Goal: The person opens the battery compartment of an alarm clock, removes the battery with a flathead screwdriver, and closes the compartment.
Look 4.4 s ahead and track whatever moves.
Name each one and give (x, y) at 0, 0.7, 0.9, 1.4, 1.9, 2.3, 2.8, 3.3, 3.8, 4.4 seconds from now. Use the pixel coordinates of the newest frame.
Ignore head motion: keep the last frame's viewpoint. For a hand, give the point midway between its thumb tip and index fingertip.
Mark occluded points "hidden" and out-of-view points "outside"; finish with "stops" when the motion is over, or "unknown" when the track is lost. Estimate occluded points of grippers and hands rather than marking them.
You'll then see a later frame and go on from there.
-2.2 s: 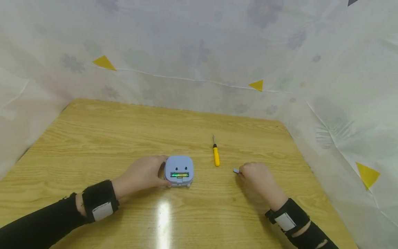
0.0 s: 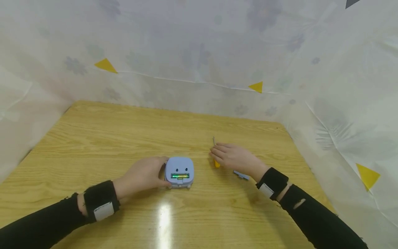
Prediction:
yellow-handled screwdriver: (216, 154) (216, 153) (215, 154) (215, 153) (214, 152) (215, 152) (215, 153) (217, 151) (219, 145) (219, 148)
right hand: (220, 155) (216, 156) (213, 157) (213, 159) (212, 161) (210, 160) (210, 161) (211, 158) (217, 140) (221, 139)

